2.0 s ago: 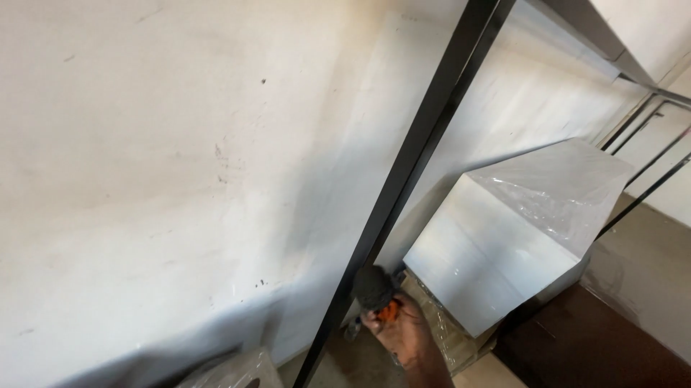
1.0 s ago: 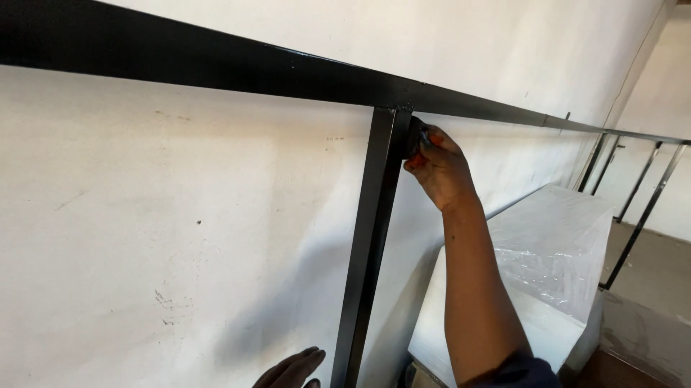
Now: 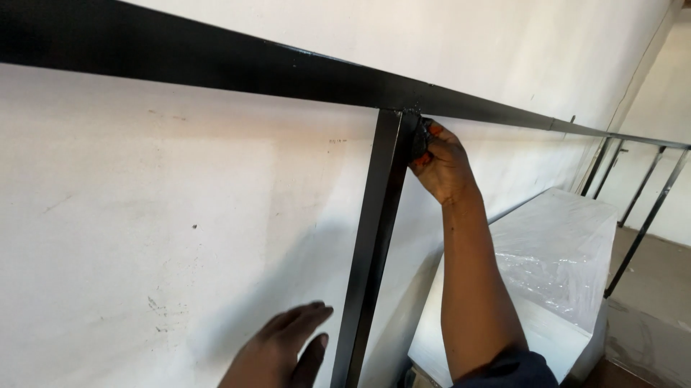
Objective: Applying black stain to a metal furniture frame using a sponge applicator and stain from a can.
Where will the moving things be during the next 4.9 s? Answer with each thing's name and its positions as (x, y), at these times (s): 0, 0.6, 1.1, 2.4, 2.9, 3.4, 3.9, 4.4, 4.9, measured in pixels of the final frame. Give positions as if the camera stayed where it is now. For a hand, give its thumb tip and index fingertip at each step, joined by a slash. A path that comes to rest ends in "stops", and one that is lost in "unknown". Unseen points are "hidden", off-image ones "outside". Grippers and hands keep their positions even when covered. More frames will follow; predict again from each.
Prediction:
orange sponge stained black: (421, 140) (377, 344) (418, 197) (430, 203) (356, 167) (357, 127) (349, 128) (330, 124) outside
left hand: (321, 335)/(330, 306) (326, 324)/(333, 303) (303, 377)/(310, 352) outside/(305, 360) (289, 354)/(299, 327) (251, 358)/(273, 332) (232, 333)/(242, 297) (181, 343)/(193, 301) outside
right hand: (416, 149)/(421, 133) (378, 337)/(372, 334) (419, 201)/(418, 192) (436, 209)/(447, 189) (353, 180)/(364, 165) (352, 139)/(354, 123) (346, 123)/(349, 119) (318, 127)/(323, 119) outside

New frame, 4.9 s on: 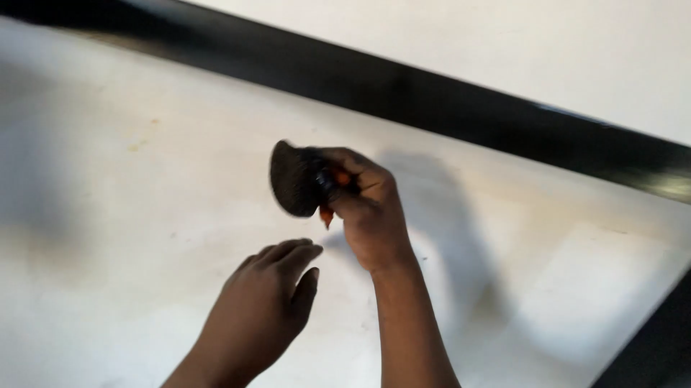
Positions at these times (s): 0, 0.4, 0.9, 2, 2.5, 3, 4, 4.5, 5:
orange sponge stained black: (308, 181) outside outside outside outside outside outside outside (442, 273)
left hand: (307, 277)/(315, 250) outside outside outside outside outside outside unknown
right hand: (332, 192)/(322, 160) outside outside outside outside outside outside outside (449, 290)/(452, 261)

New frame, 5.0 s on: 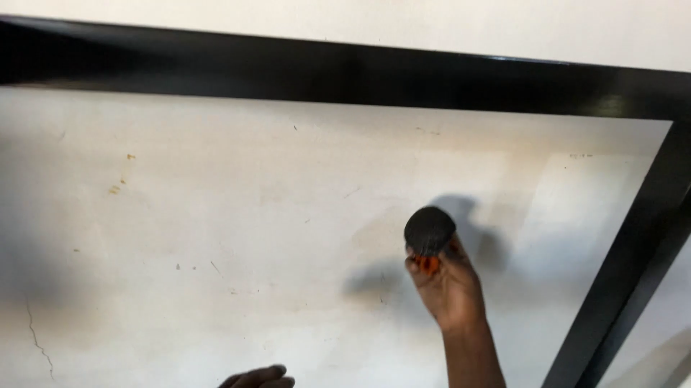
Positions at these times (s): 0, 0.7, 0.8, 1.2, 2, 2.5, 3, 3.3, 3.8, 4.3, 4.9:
orange sponge stained black: (429, 237) (305, 125) (228, 121) outside (531, 111) (501, 184) (523, 117) (267, 73) (216, 46) hidden hidden
left hand: outside/(293, 364) (129, 337)/(139, 282) (81, 338)/(92, 281) outside (251, 305)/(261, 260) (298, 314)/(301, 272) (187, 322)/(200, 284) (103, 337)/(118, 298) (146, 341)/(167, 305) outside/(197, 377) outside
right hand: (438, 251)/(435, 224) (303, 117)/(322, 88) (219, 114)/(233, 84) (43, 77)/(22, 81) (531, 93)/(522, 116) (524, 181)/(506, 155) (555, 108)/(548, 105) (247, 62)/(259, 47) (233, 61)/(233, 47) (416, 293)/(415, 279) outside

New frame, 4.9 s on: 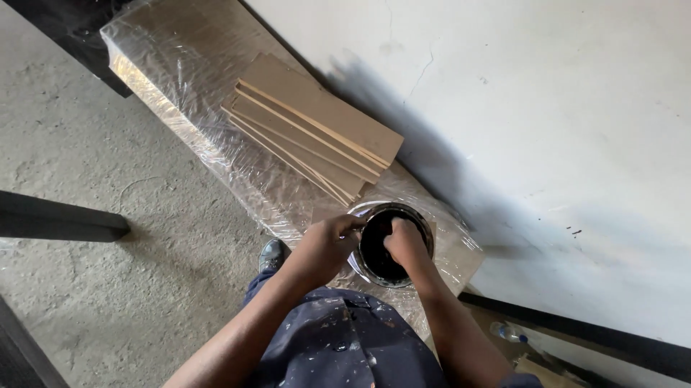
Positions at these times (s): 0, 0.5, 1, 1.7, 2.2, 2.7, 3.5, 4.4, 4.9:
orange sponge stained black: hidden hidden (380, 248) (375, 251) (435, 211) outside hidden hidden hidden
left hand: (359, 237)/(369, 226) (348, 235)/(361, 221) (362, 230)/(375, 220) (361, 218)/(371, 206) (355, 173)/(367, 161) outside unknown
right hand: (396, 235)/(397, 219) (393, 247)/(391, 243) (386, 236)/(386, 244) (378, 241)/(383, 247) unknown

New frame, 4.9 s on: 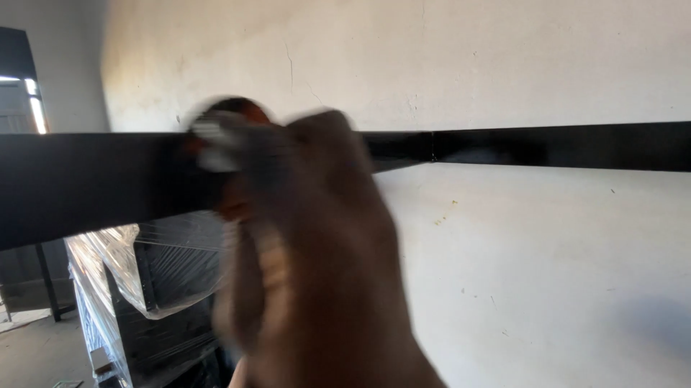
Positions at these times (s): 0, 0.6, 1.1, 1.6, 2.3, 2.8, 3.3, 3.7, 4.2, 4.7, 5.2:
orange sponge stained black: (227, 145) (446, 216) (432, 155) (373, 164) (189, 279) (337, 199) (409, 128) (444, 93) (421, 132) (404, 82) outside
left hand: (317, 353)/(330, 337) (343, 361)/(359, 344) (278, 374)/(298, 354) outside outside outside outside outside/(168, 375) outside/(214, 384) outside/(183, 386) outside
right hand: (341, 176)/(310, 138) (452, 216)/(446, 190) (432, 149)/(440, 150) (367, 144)/(375, 149) (175, 261)/(196, 268) (344, 200)/(346, 209) (435, 126)/(436, 143) (423, 124)/(428, 136) (421, 118)/(426, 120) (403, 84)/(423, 74) outside

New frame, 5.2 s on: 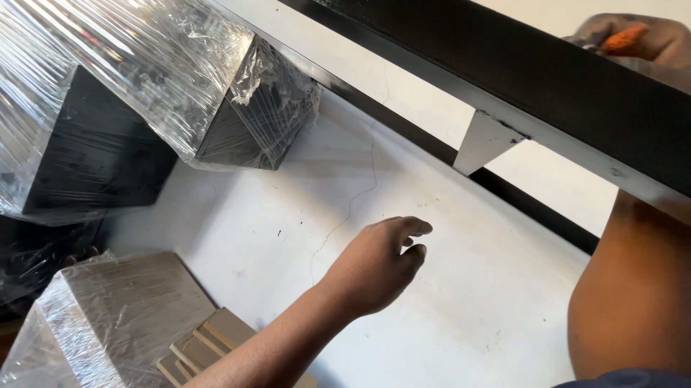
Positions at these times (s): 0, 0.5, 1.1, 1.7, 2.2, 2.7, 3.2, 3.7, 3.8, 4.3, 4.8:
orange sponge stained black: (610, 41) (481, 232) (478, 174) (461, 187) (449, 188) (490, 191) (515, 197) (508, 195) (502, 171) (451, 152) (393, 309)
left hand: (416, 248)/(427, 231) (318, 219)/(335, 205) (309, 216)/(327, 203) (396, 246)/(409, 235) (404, 253)/(415, 245) (398, 259)/(412, 254) (367, 273)/(387, 266) (328, 280)/(353, 269) (323, 280)/(349, 269) (307, 280)/(334, 265) (306, 313)/(326, 301)
right hand: (644, 146)/(637, 139) (478, 235)/(507, 251) (479, 175)/(489, 200) (463, 188)/(473, 201) (450, 188)/(450, 192) (493, 193)/(499, 197) (519, 202)/(526, 199) (500, 191)/(522, 213) (495, 172)/(509, 203) (433, 158)/(439, 135) (405, 304)/(385, 285)

